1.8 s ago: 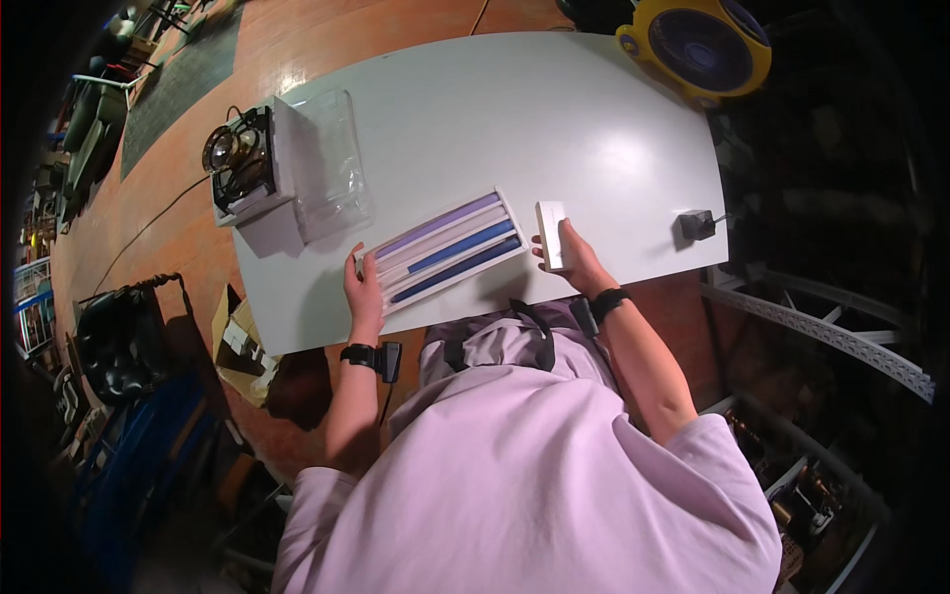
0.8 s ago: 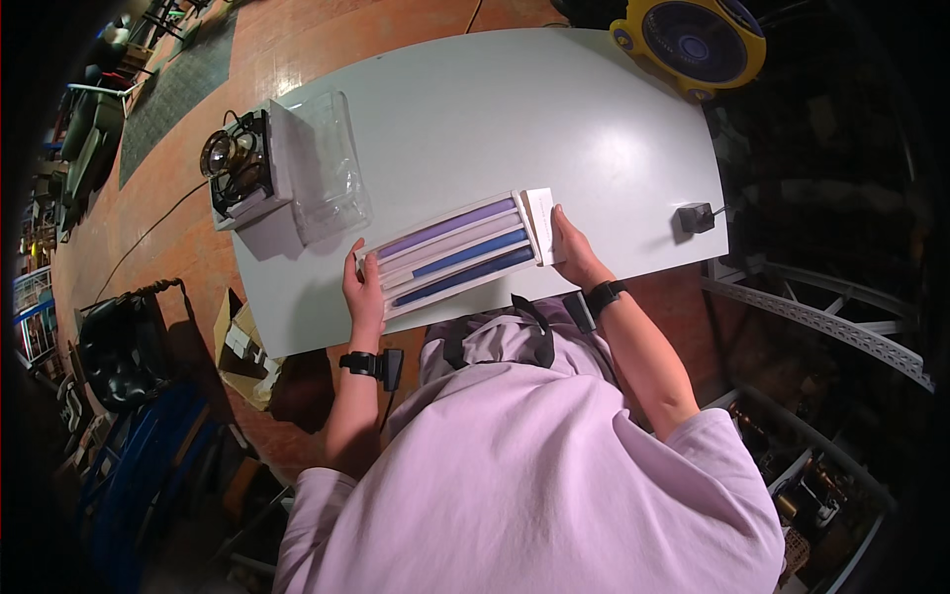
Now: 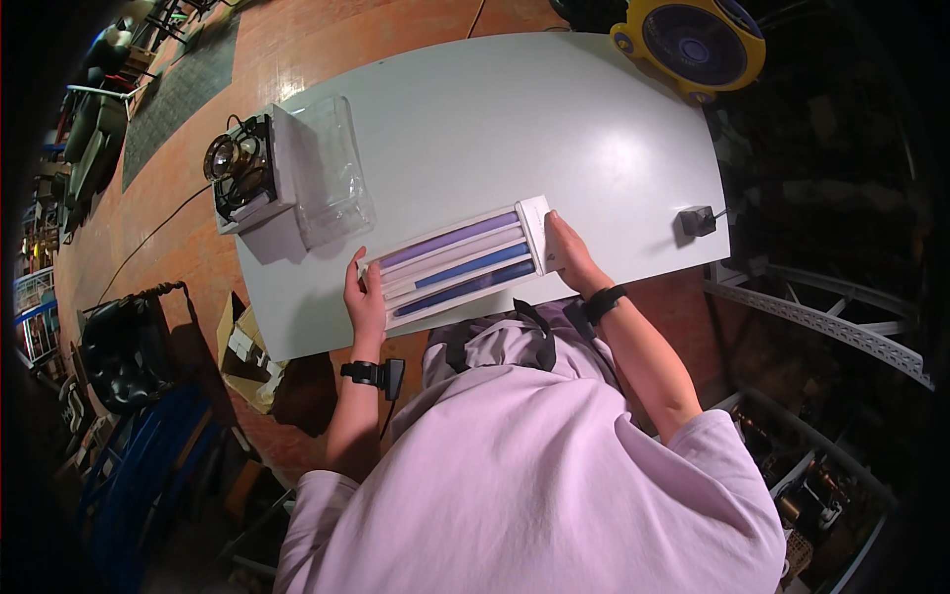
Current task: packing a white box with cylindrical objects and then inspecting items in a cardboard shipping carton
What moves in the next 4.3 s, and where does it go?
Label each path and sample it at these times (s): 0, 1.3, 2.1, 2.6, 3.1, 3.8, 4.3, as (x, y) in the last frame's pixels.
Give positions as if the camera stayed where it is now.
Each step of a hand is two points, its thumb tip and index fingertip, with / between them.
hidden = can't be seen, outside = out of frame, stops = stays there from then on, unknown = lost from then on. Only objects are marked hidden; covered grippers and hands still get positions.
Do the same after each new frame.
white box of colored taper candles: (454, 266) (445, 241) (457, 247) (455, 249) (457, 255) (460, 261) (462, 262)
white paper sleeve band: (536, 235) (547, 227) (549, 212) (546, 218) (545, 236) (556, 247) (553, 246)
left hand: (374, 264)/(368, 248) (351, 258)/(348, 241) (366, 254)/(359, 237) (368, 250)/(355, 231) (365, 253)/(353, 232) (369, 255)/(352, 230) (379, 249)/(364, 224)
right hand: (554, 212)/(534, 216) (555, 226)/(539, 221) (567, 213)/(554, 201) (563, 214)/(541, 218) (557, 211)/(554, 203) (574, 208)/(555, 207) (565, 210)/(546, 204)

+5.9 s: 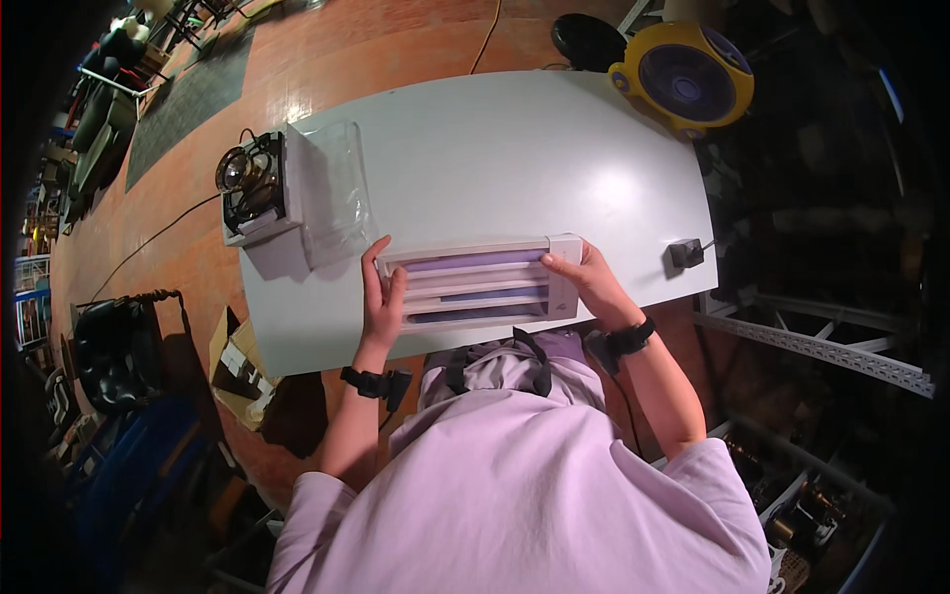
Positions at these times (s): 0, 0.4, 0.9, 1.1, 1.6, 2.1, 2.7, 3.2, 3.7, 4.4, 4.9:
white box of colored taper candles: (475, 284) (471, 267) (490, 276) (495, 280) (495, 269) (496, 261) (353, 332) (341, 390) (373, 339) (417, 348) (406, 401)
white paper sleeve band: (564, 278) (540, 246) (557, 257) (558, 261) (532, 250) (487, 264) (347, 347) (338, 401) (367, 346) (410, 356) (402, 410)
clear plastic bag: (335, 193) (335, 193) (335, 193) (335, 193) (335, 193) (335, 193) (335, 193) (343, 200) (377, 188) (400, 248) (373, 271)
left hand: (399, 266)/(389, 240) (385, 269)/(389, 253) (411, 270)/(426, 255) (420, 275)/(436, 259) (412, 278)/(437, 264) (412, 275)/(429, 252) (308, 387)/(312, 373) (310, 444)/(308, 437) (307, 374)/(296, 355) (353, 373)/(345, 360) (370, 446)/(361, 437)
right hand: (546, 254)/(543, 243) (570, 319)/(588, 200) (562, 335)/(614, 174) (561, 333)/(617, 182) (538, 317)/(525, 278) (502, 329)/(484, 295) (409, 277)/(398, 259) (372, 246)/(373, 242) (429, 211)/(436, 214) (496, 288)/(499, 284) (418, 328)/(404, 317)

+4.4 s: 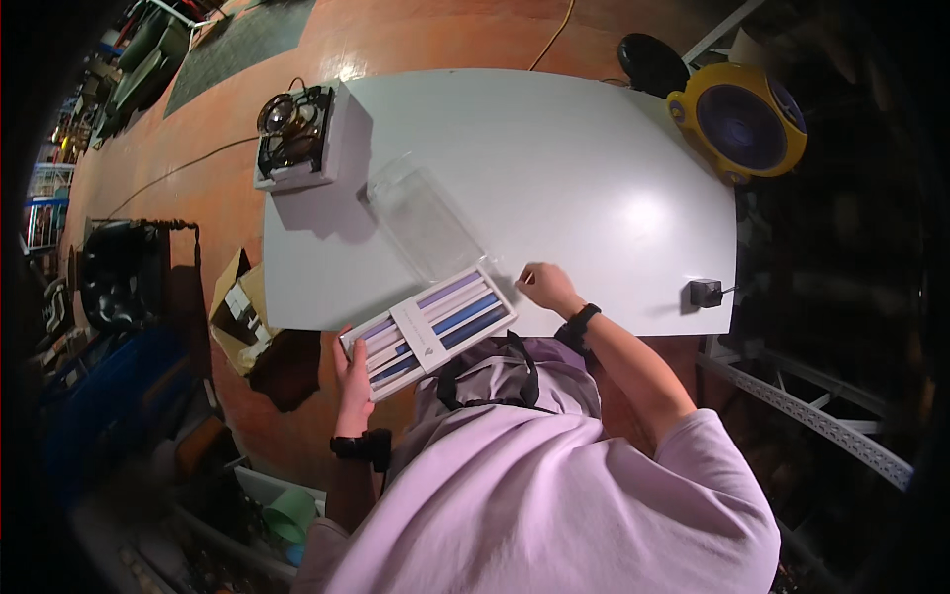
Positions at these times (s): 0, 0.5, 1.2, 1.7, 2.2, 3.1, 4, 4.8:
white box of colored taper candles: (427, 328) (404, 378) (392, 369) (383, 349) (385, 335) (402, 322) (396, 338) (397, 345)
white paper sleeve band: (419, 334) (398, 386) (387, 375) (378, 356) (381, 341) (397, 326) stops
clear plastic bag: (430, 226) (398, 243) (394, 235) (421, 224) (427, 223) (463, 236) (442, 289) (440, 315)
left hand: (359, 340)/(353, 325) (358, 414)/(351, 404) (348, 403)/(341, 396) (346, 393)/(336, 386) (343, 374)/(329, 366) (355, 352)/(343, 340) (357, 362)/(339, 340) (363, 351)/(340, 327)
right hand: (517, 286)/(520, 282) (432, 309)/(419, 295) (419, 291)/(420, 287) (433, 293)/(427, 290) (440, 289)/(432, 281) (449, 306)/(441, 298) (431, 339)/(424, 317) (419, 362)/(405, 345)

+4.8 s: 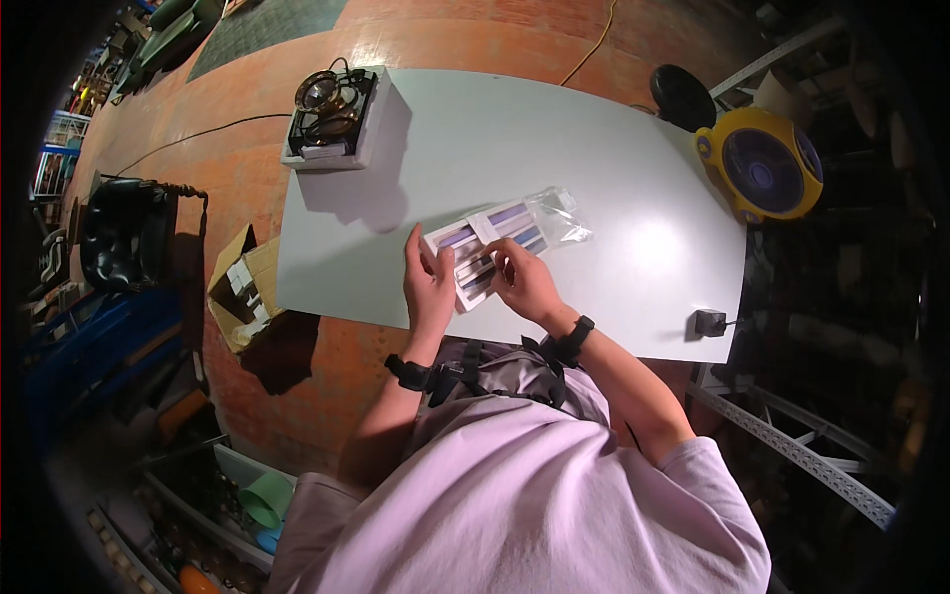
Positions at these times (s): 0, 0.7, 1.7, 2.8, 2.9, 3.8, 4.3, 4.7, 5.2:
white box of colored taper candles: (485, 249) (487, 261) (538, 236) (552, 221) (552, 221) (555, 219) (548, 236) (549, 249) (502, 274)
clear plastic bag: (534, 226) (521, 236) (542, 221) (547, 233) (548, 234) (553, 229) (546, 240) (548, 251) (505, 275)
left hand: (448, 251)/(421, 228) (445, 245)/(432, 226) (503, 234)/(509, 202) (514, 232)/(512, 223) (515, 232)/(513, 224) (521, 232)/(517, 229) (509, 231)/(513, 232) (511, 249)/(512, 247) (468, 266)/(467, 245)
right hand: (502, 276)/(492, 254) (530, 266)/(528, 240) (566, 234)/(568, 231) (574, 239)/(578, 219) (574, 239)/(578, 218) (564, 254)/(602, 196) (557, 271)/(584, 206) (578, 274)/(584, 251) (568, 295)/(564, 292)

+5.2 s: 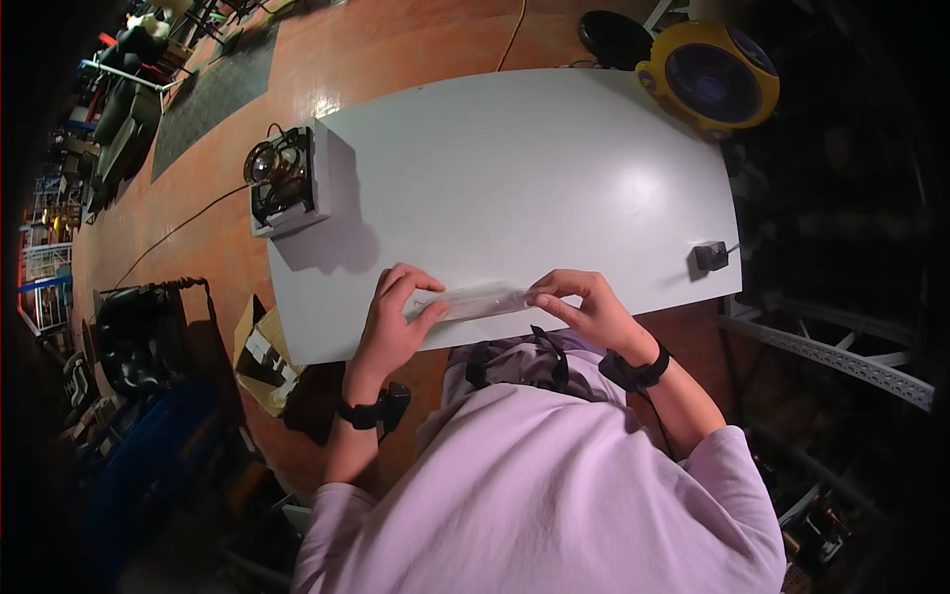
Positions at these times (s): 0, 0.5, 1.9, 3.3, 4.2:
white box of colored taper candles: (472, 303) (469, 314) (475, 310) (487, 323) (450, 543)
clear plastic bag: (475, 303) (471, 314) (475, 307) (488, 321) (450, 539)
left hand: (440, 304)/(433, 287) (423, 304)/(417, 303) (458, 330)/(459, 306) (469, 331)/(456, 301) (460, 550)/(457, 536)
right hand: (538, 303)/(536, 300) (524, 293)/(522, 304) (512, 317)/(494, 296) (515, 316)/(510, 298) (475, 519)/(463, 529)

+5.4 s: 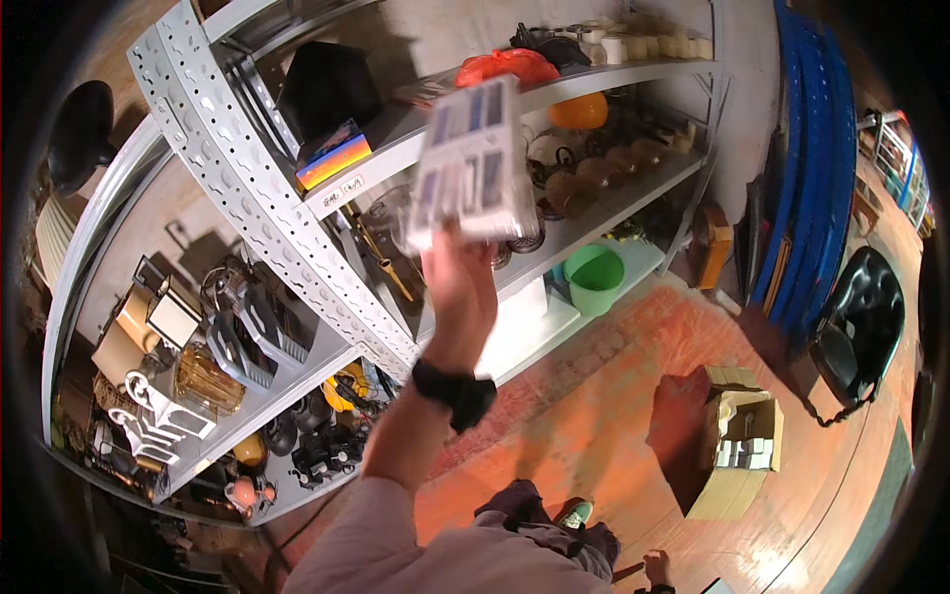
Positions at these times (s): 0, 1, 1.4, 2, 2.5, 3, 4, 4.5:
white box of colored taper candles: (471, 160) (392, 115) (394, 116) hidden hidden hidden hidden hidden
clear plastic bag: (469, 169) (393, 113) (394, 115) hidden hidden hidden hidden hidden
left hand: (437, 224)/(449, 201) (382, 122)/(391, 122) (454, 196)/(455, 200) (533, 415)/(528, 417) (603, 418)/(600, 422) (678, 501)/(672, 500) outside outside
right hand: (644, 557)/(648, 553) (657, 541)/(653, 544) (671, 535)/(664, 540) outside/(609, 593) outside outside stops

